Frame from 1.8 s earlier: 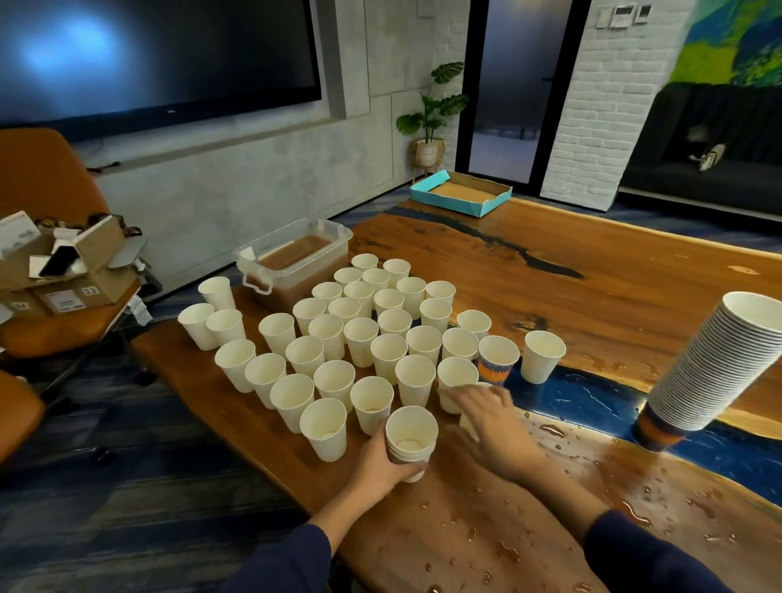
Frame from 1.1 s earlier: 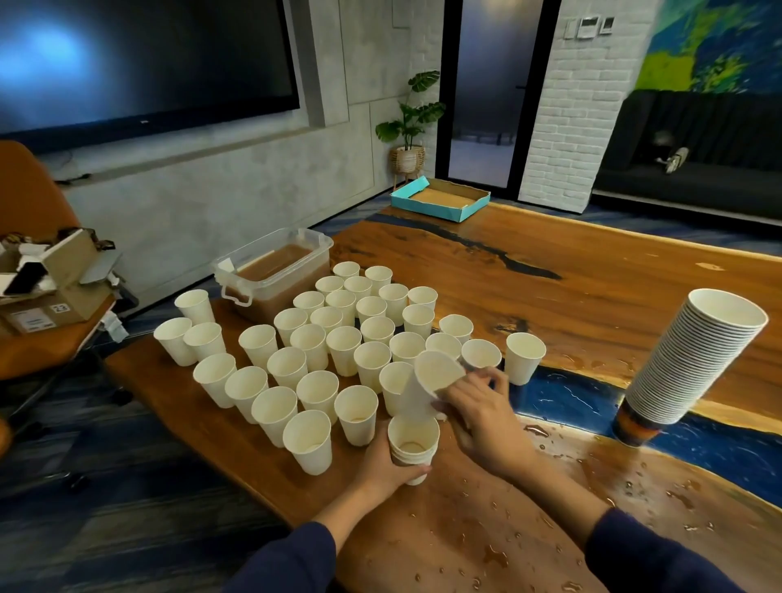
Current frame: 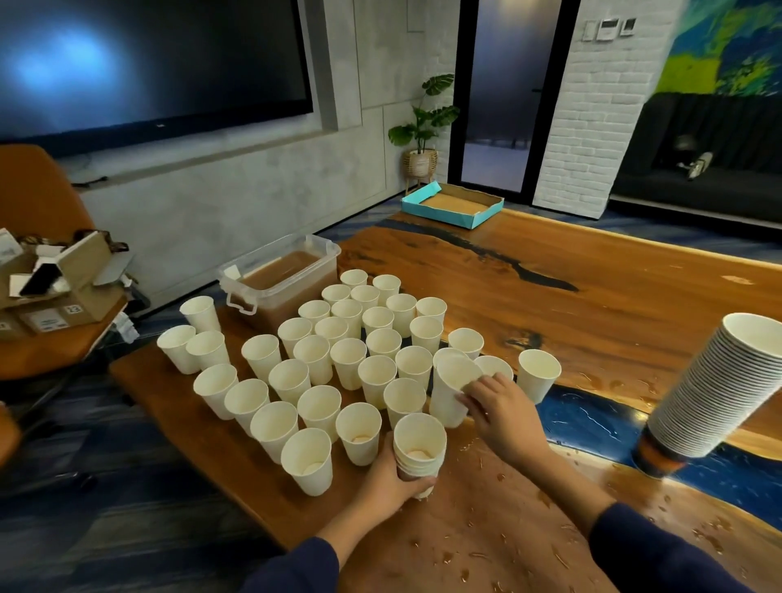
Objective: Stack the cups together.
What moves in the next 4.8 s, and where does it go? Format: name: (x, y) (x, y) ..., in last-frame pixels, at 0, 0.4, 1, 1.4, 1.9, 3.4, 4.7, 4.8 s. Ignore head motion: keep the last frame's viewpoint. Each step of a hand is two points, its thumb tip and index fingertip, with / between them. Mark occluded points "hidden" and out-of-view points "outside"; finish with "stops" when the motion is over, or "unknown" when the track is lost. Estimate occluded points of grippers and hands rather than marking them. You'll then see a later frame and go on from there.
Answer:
white paper cup: (453, 389) (419, 433) hidden hidden hidden hidden hidden hidden
white paper cup: (308, 461) (308, 461) (315, 462) (320, 463) (415, 406) hidden hidden hidden
white paper cup: (275, 430) (275, 430) (275, 430) (275, 430) (275, 430) (275, 419) (422, 397) (424, 404)
left hand: (438, 477)/(411, 426) (441, 479)/(409, 426) (349, 463)/(341, 432) (334, 484)/(325, 478) (423, 426)/(417, 427) (290, 415)/(289, 404) (434, 406)/(427, 412) (437, 416)/(433, 413)
right hand: (456, 392)/(460, 391) (430, 452)/(428, 456) (430, 463)/(409, 448) (423, 465)/(411, 450) (450, 440)/(443, 410) (357, 435)/(352, 418) (453, 436)/(451, 422) (455, 437)/(450, 421)

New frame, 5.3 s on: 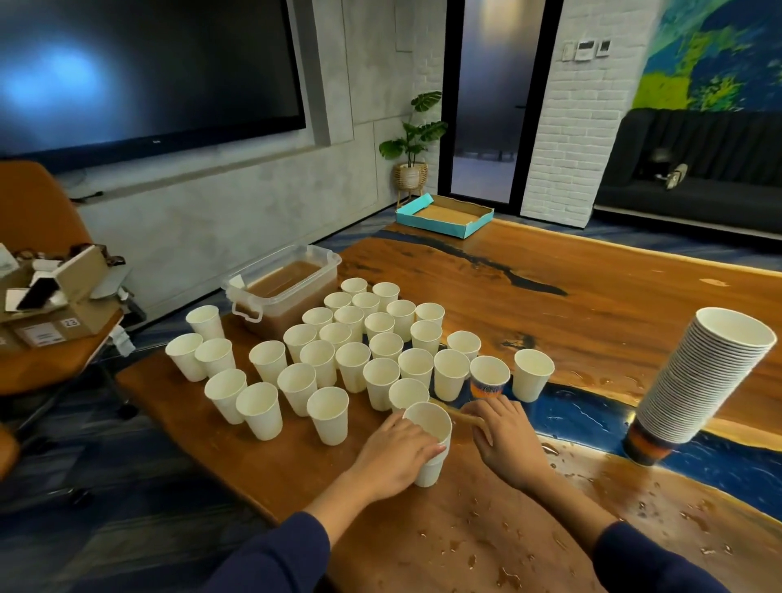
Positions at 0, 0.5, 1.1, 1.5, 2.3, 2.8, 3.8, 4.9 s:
white paper cup: (329, 415) (329, 400) (338, 397) (363, 337) (413, 356) (429, 385) hidden hidden
white paper cup: (408, 395) (408, 395) (408, 371) (405, 371) (422, 416) hidden hidden hidden
white paper cup: (381, 383) (381, 383) (381, 383) (381, 383) (381, 383) (381, 383) (382, 375) (407, 341)
white paper cup: (451, 374) (451, 374) (451, 374) (451, 374) (451, 374) (451, 374) (447, 376) (422, 410)
left hand: (438, 437)/(440, 433) (352, 417)/(351, 383) (347, 387)/(347, 376) (370, 334)/(369, 331) (419, 355)/(419, 353) (431, 392)/(432, 391) (384, 388)/(385, 367) (409, 334)/(409, 333)
right hand: (466, 421)/(457, 405) (429, 405)/(413, 384) (419, 376)/(422, 371) (413, 365)/(426, 370) (424, 428)/(437, 380) (440, 443)/(451, 381) (449, 388)/(450, 381) (430, 431)/(424, 420)

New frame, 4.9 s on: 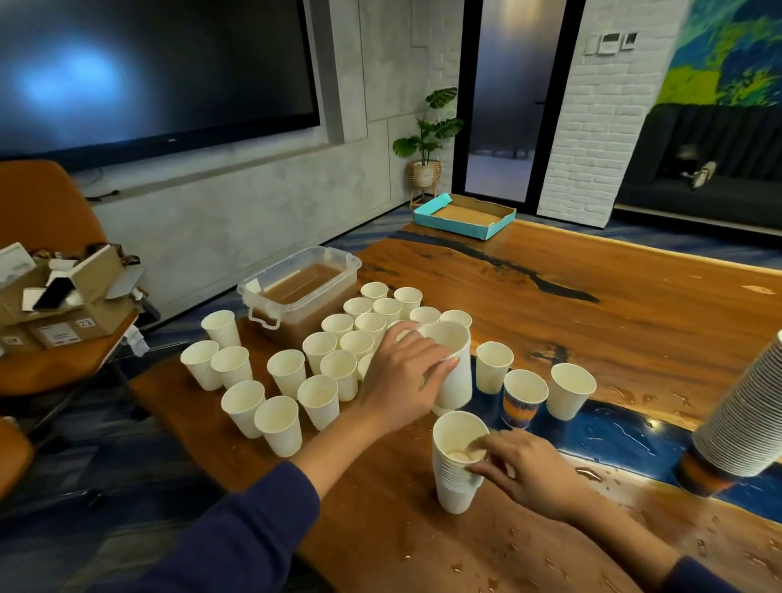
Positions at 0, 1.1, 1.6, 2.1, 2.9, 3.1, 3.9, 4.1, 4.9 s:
white paper cup: (367, 368) (367, 368) (368, 375) (387, 383) (446, 338) (454, 346) (461, 427) hidden hidden
white paper cup: (443, 376) (443, 376) (449, 385) (453, 344) (465, 424) (466, 436) hidden hidden hidden
left hand: (450, 355)/(448, 353) (412, 375)/(412, 349) (383, 390)/(389, 357) (384, 368)/(384, 337) (441, 325)/(448, 297) (447, 334)/(456, 306) (469, 460)/(488, 434) (425, 407)/(440, 387) (290, 430)/(291, 419)
right hand: (473, 464)/(461, 446) (466, 397)/(456, 360) (456, 401)/(455, 392) (463, 348)/(477, 352) (466, 434)/(481, 425) (475, 462)/(473, 439) (464, 481)/(456, 413) (466, 443)/(457, 397) (327, 413)/(314, 388)

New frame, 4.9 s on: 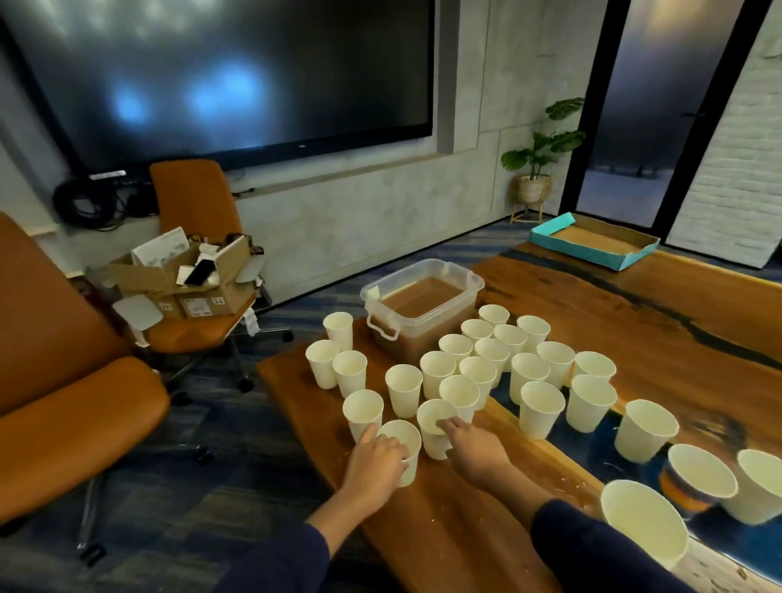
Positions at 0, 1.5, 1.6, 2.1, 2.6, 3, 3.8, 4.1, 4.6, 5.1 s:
white paper cup: (401, 450) (651, 416) (660, 426) (688, 495) (652, 522) hidden hidden hidden hidden hidden
white paper cup: (435, 428) (673, 516) (655, 512) hidden hidden hidden hidden hidden hidden hidden
white paper cup: (363, 413) (363, 413) (363, 413) (363, 413) (363, 413) (363, 413) (363, 413) (374, 411) (415, 435) (419, 457)
white paper cup: (459, 396) (459, 396) (459, 396) (459, 396) (459, 396) (459, 396) (459, 396) (456, 399) (455, 375) (419, 433)
left hand: (412, 455)/(410, 442) (674, 391)/(649, 381) (682, 403)/(656, 391) (698, 504)/(673, 493) (656, 549)/(652, 544) (620, 486)/(628, 467) (384, 411)/(377, 381) (381, 416)/(381, 404) (422, 446)/(425, 411) (431, 461)/(393, 411)
right hand: (448, 443)/(435, 413) (694, 547)/(661, 531) (673, 557)/(639, 516) (649, 585)/(677, 489) (608, 574)/(646, 502) (698, 567)/(666, 478) (459, 409)/(451, 378) (453, 416)/(446, 383) (453, 377)/(457, 375) (421, 448)/(413, 440)

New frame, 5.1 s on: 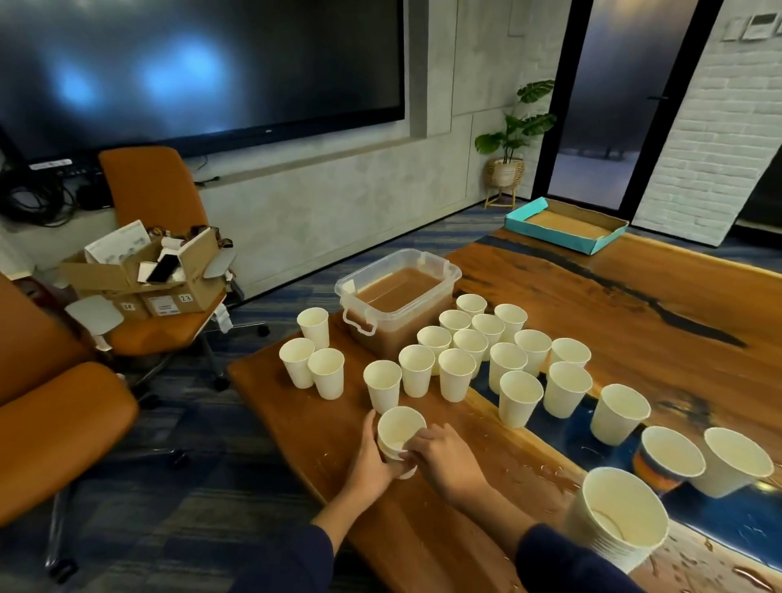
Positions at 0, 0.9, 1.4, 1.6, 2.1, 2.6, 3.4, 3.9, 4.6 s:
white paper cup: (402, 457) (399, 431) (394, 424) (389, 423) (396, 437) (395, 422) (412, 416) (408, 424) (404, 417)
white paper cup: (328, 373) (327, 372) (350, 373) (369, 354) (400, 405) hidden hidden hidden hidden
white paper cup: (384, 385) (384, 385) (384, 385) (384, 385) (384, 385) (389, 379) (393, 372) (430, 378) (415, 374)
left hand: (415, 460)/(374, 410) (340, 391)/(337, 370) (346, 362)/(348, 356) (367, 346)/(364, 345) (398, 409)/(403, 401) (386, 377)/(396, 356) (392, 352)/(393, 344) (424, 370)/(423, 369) (408, 366)/(410, 362)
right hand: (403, 448)/(395, 440) (391, 451)/(405, 392) (387, 433)/(397, 411) (384, 434)/(398, 406) (384, 445)/(421, 389) (377, 436)/(420, 373) (395, 414)/(426, 381) (407, 422)/(437, 386) (390, 418)/(425, 378)

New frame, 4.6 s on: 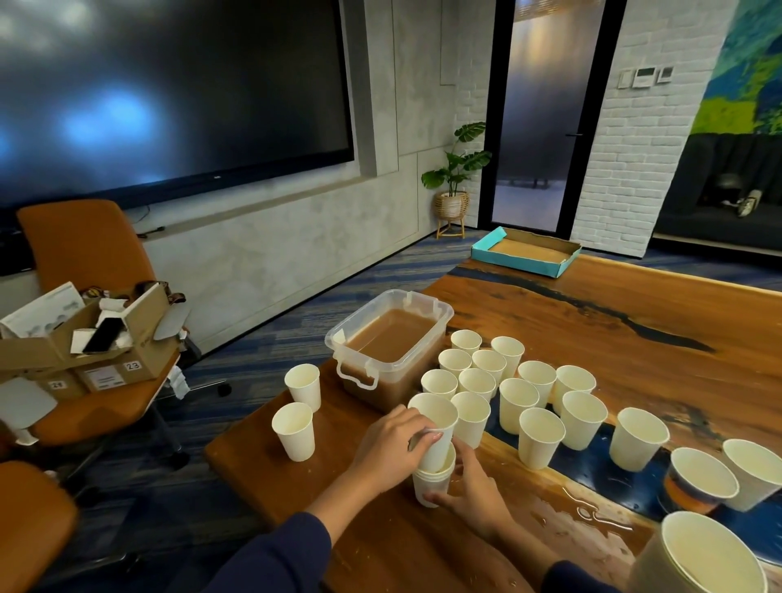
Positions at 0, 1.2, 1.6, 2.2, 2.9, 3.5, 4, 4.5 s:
white paper cup: (433, 482) (432, 467) (432, 468) (426, 481) (413, 448) (419, 452) (439, 457) (441, 450)
white paper cup: (295, 430) (301, 430) (385, 399) (421, 446) hidden hidden hidden hidden
white paper cup: (470, 417) (470, 417) (470, 417) (470, 417) (462, 428) (432, 383) (439, 428) hidden
left hand: (437, 426)/(434, 419) (320, 436)/(314, 424) (387, 395)/(388, 385) (417, 451)/(428, 442) (420, 450)/(415, 427) (440, 454)/(410, 413) (461, 464)/(434, 415) (459, 464)/(432, 411)
right hand: (418, 487)/(446, 433) (411, 477)/(438, 424) (410, 482)/(438, 426) (421, 483)/(443, 423) (471, 440)/(466, 423) (435, 382)/(440, 384) (448, 425)/(441, 415) (529, 444)/(531, 435)

